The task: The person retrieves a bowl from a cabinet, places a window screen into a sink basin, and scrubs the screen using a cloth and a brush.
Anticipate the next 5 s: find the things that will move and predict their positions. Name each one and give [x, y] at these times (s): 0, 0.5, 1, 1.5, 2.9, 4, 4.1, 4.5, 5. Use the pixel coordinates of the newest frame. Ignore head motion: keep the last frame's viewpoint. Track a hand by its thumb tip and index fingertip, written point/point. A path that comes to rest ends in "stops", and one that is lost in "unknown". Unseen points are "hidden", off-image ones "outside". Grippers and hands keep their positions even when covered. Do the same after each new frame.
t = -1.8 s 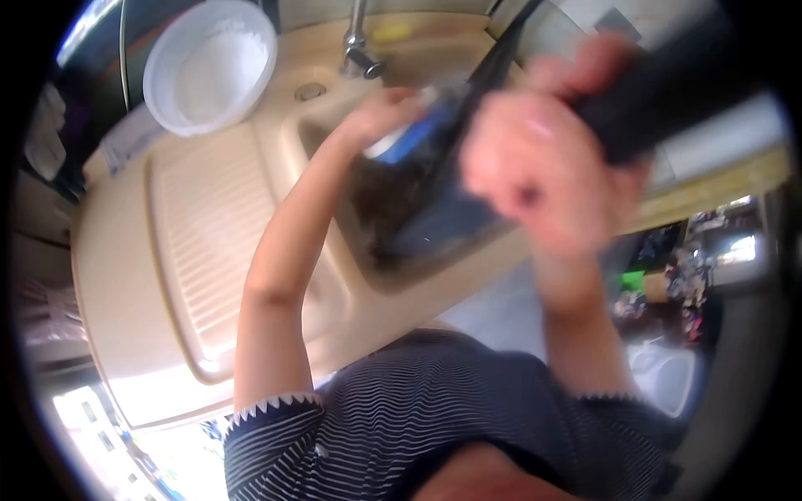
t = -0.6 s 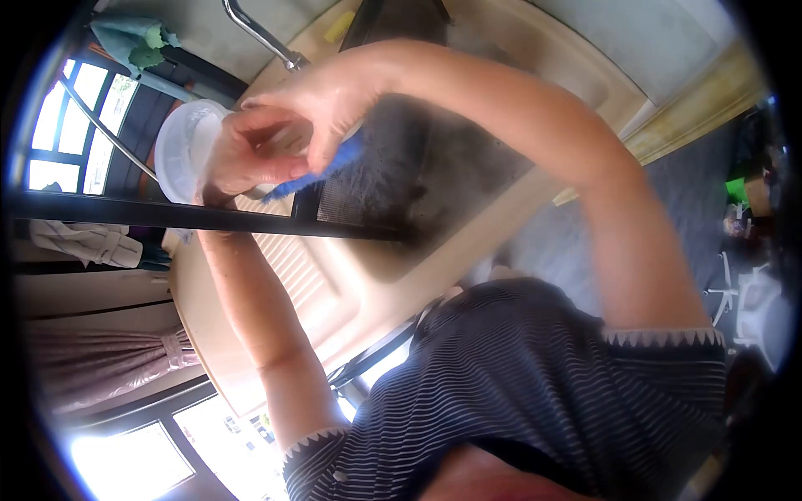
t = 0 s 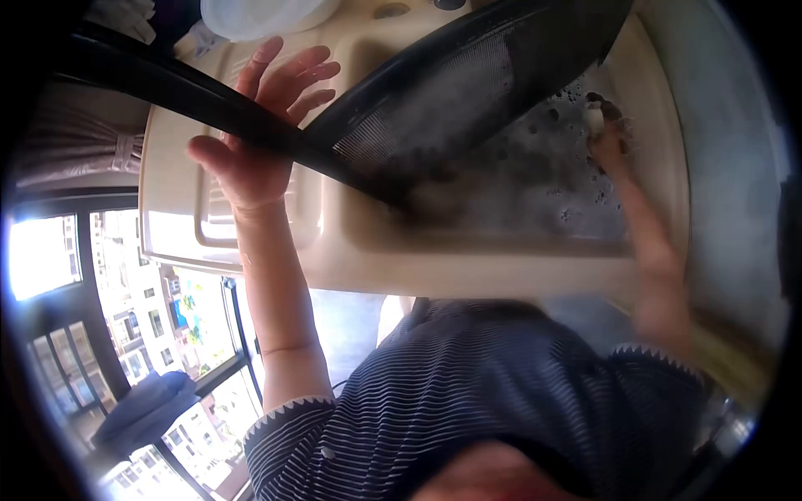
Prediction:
black-framed mesh window screen: [445, 94] [488, 75] [484, 67] [506, 73] [511, 62] [501, 69] [490, 63] [483, 78] [469, 92]
white scrub brush with blue bristles: [597, 119] [619, 2] [613, 10] [582, 106] [619, 5] [584, 42] [583, 52] [551, 89] [540, 113]
left hand: [187, 148]/[285, 43] [316, 126]/[322, 99] [316, 133]/[319, 103] [309, 136]/[314, 106] [315, 141]/[312, 108] [311, 142]/[307, 110] [314, 143]/[310, 111] [318, 134]/[320, 101] [309, 135]/[307, 103]
right hand: [583, 140]/[592, 114] outside outside/[629, 1] [568, 115]/[586, 110] [621, 3]/[638, 3] [589, 34]/[609, 36] [584, 42]/[610, 44] [551, 70]/[571, 74] [533, 128]/[548, 101]

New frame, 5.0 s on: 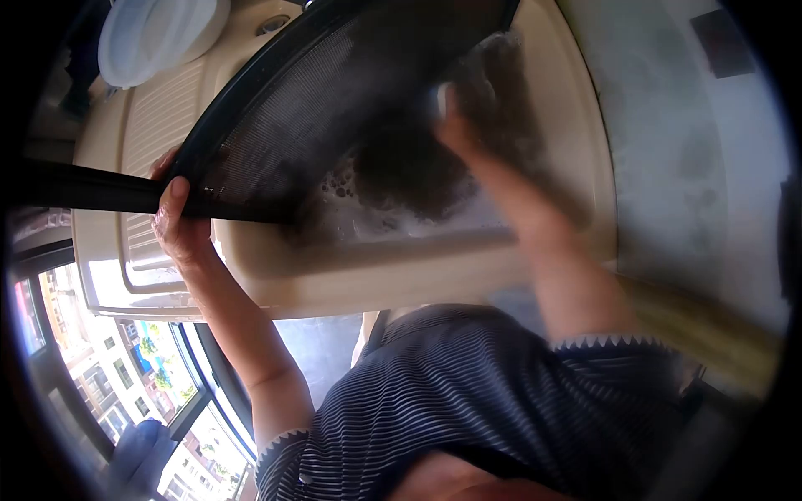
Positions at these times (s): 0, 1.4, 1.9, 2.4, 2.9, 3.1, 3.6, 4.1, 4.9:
black-framed mesh window screen: [332, 100] [301, 105] [302, 106] [296, 107] [304, 85] [348, 42] [332, 74] [337, 59] [331, 80]
white scrub brush with blue bristles: [440, 101] [315, 208] [336, 203] [313, 219] [346, 139] [238, 111] [478, 84] [174, 178] [495, 61]
left hand: [174, 185]/[176, 148] [161, 174]/[197, 146] [161, 181]/[196, 143] [146, 204]/[200, 140] [173, 175]/[197, 148] [174, 190]/[196, 151] [176, 199]/[195, 151] [206, 190]/[195, 153] [209, 200]/[204, 147]
right hand: [434, 118]/[449, 88] [334, 211]/[293, 207] [357, 210]/[324, 209] [325, 216]/[304, 222] [367, 161]/[324, 144] [296, 120]/[230, 111] [471, 106]/[472, 73] [230, 163]/[162, 188] [487, 78]/[492, 46]

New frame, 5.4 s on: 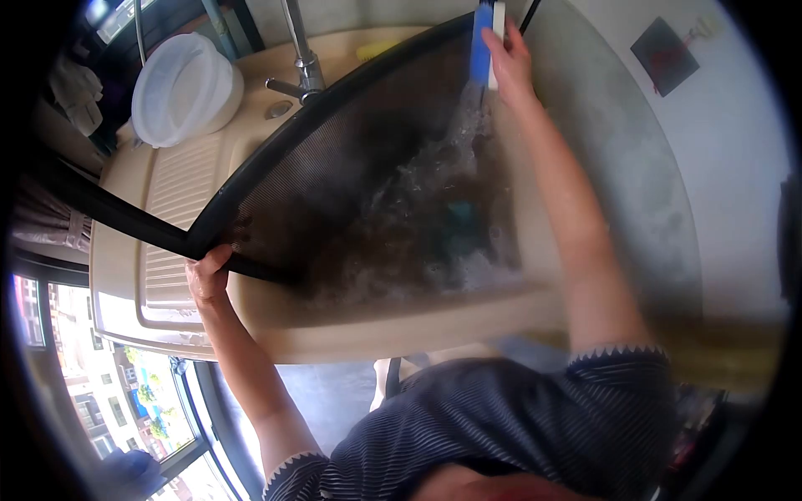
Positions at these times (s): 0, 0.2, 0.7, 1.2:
black-framed mesh window screen: [351, 144] [341, 150] [337, 151] [331, 139]
white scrub brush with blue bristles: [489, 46] [413, 60] [438, 40] [470, 89]
right hand: [484, 40]/[497, 25] [418, 53]/[450, 25] [440, 40]/[451, 5] [459, 92]/[482, 68]

